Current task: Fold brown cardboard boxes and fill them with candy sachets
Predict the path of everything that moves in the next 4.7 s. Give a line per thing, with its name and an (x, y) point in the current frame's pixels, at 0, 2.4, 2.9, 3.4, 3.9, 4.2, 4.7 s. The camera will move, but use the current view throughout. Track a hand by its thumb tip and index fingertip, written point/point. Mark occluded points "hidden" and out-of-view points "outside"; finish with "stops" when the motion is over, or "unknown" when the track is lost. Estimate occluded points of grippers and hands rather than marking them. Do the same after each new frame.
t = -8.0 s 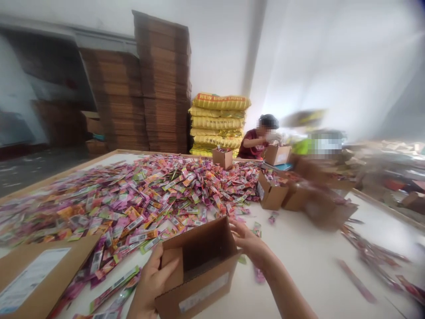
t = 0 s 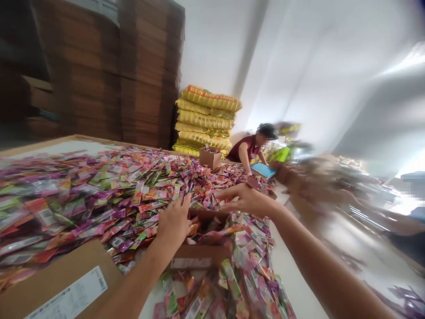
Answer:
brown cardboard box with white label: (199, 241) hidden hidden (300, 222) stops
brown cardboard box with white label: (60, 288) (60, 288) outside outside (186, 292) (204, 308) outside
left hand: (192, 214)/(188, 193) (241, 241)/(241, 233) outside outside (165, 291)/(154, 281) (150, 277)/(134, 273) (177, 316)/(149, 258)

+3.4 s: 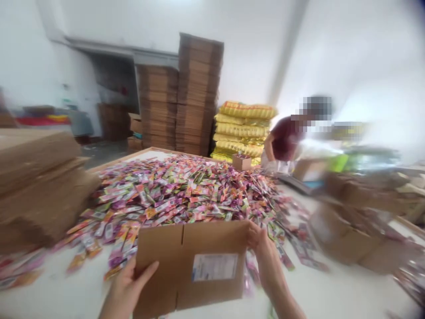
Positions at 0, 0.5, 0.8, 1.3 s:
brown cardboard box with white label: (191, 266) (227, 254) (240, 269) (235, 279)
left hand: (154, 257)/(147, 246) (214, 244)/(206, 240) (206, 233)/(195, 231) (223, 256)/(204, 222)
right hand: (253, 229)/(244, 223) (269, 275)/(262, 261) (308, 265)/(296, 265) (279, 271)/(273, 240)

